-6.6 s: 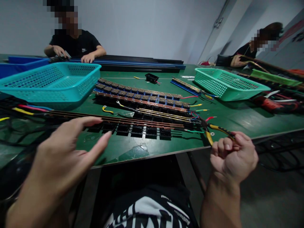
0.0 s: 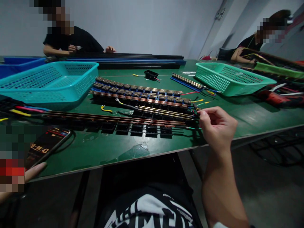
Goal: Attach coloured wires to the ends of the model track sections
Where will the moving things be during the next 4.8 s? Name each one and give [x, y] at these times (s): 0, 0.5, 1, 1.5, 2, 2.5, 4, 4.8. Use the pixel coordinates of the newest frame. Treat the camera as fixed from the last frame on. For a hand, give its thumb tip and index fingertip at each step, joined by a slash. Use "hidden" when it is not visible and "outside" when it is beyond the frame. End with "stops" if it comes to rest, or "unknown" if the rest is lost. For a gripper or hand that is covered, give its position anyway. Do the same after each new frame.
yellow and black pliers: [199, 116] [200, 114] [205, 113] [206, 111] [209, 112] [200, 86] [199, 91] [205, 106]
right hand: [200, 112]/[199, 115] [200, 111]/[200, 114] [219, 107]/[216, 110] [221, 104]/[217, 108] [233, 106]/[227, 110] [212, 71]/[208, 78] [207, 83]/[206, 85] [205, 99]/[201, 102]

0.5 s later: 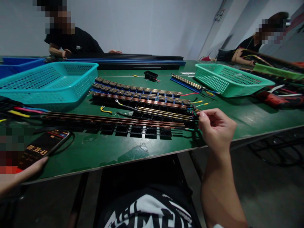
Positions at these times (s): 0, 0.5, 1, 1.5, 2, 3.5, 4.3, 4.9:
yellow and black pliers: [199, 116] [204, 114] [204, 112] [208, 113] [199, 87] [198, 93] [204, 107] [204, 107]
right hand: [199, 113]/[199, 116] [218, 108]/[215, 112] [219, 105]/[216, 109] [232, 108]/[226, 112] [211, 73]/[207, 79] [206, 84]/[205, 86] [203, 101]/[200, 104] [199, 103]/[198, 104]

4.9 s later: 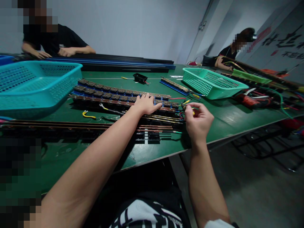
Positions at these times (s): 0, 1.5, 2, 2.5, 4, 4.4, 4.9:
yellow and black pliers: [190, 110] [191, 117] [189, 119] [190, 127] [191, 121] [195, 117] [196, 116]
left hand: [162, 104]/[153, 99] [169, 112]/[157, 100] stops
right hand: [186, 106]/[185, 107] [207, 112]/[204, 115] [190, 118]/[187, 118] [182, 130]/[185, 121] [188, 119]/[188, 119] [211, 113]/[207, 111] [209, 116]/[205, 114]

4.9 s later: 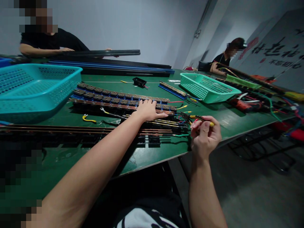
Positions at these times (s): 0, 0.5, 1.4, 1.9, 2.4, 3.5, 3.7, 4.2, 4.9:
yellow and black pliers: [195, 120] [209, 135] [190, 136] [192, 135] [197, 133] [217, 143] [214, 157] [207, 160] [183, 150]
right hand: [207, 121]/[203, 119] [231, 147]/[232, 137] [183, 142]/[181, 144] [186, 143]/[185, 142] [203, 137]/[203, 136] [250, 166]/[252, 151] [270, 196]/[268, 174] [247, 194]/[247, 178] [177, 172]/[176, 169]

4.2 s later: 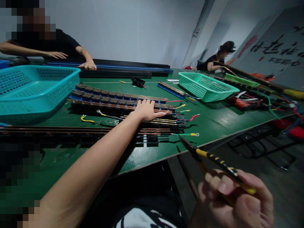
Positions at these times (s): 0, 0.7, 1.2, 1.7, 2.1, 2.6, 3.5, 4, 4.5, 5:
yellow and black pliers: [203, 158] [180, 149] [186, 148] [212, 117] [177, 93] [174, 97] [176, 97] [187, 105] [178, 113] [174, 117]
right hand: [242, 190]/[242, 175] [174, 170]/[173, 168] [198, 165]/[199, 160] [247, 133]/[247, 122] [181, 84]/[180, 82] [173, 87]/[171, 96] [179, 86]/[176, 89] [196, 102]/[191, 102] [177, 109]/[175, 115] [168, 115]/[169, 119]

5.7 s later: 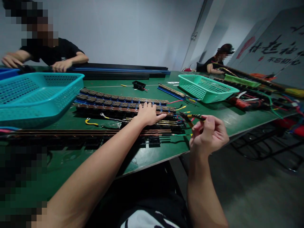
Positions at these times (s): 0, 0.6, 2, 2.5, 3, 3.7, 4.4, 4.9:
yellow and black pliers: [192, 119] [180, 126] [197, 131] [191, 129] [186, 134] [187, 121] [189, 139] [181, 139]
left hand: [167, 115]/[155, 108] [167, 115]/[156, 108] [167, 114]/[155, 107] [167, 114]/[155, 107] [167, 114]/[155, 107] [165, 110]/[155, 104] [163, 106]/[155, 105] [162, 111]/[155, 105]
right hand: [209, 115]/[202, 117] [177, 124]/[177, 127] [217, 135]/[212, 132] [197, 129]/[193, 131] [178, 137]/[179, 143] [194, 118]/[190, 121] [202, 144]/[199, 142] [181, 150]/[180, 146]

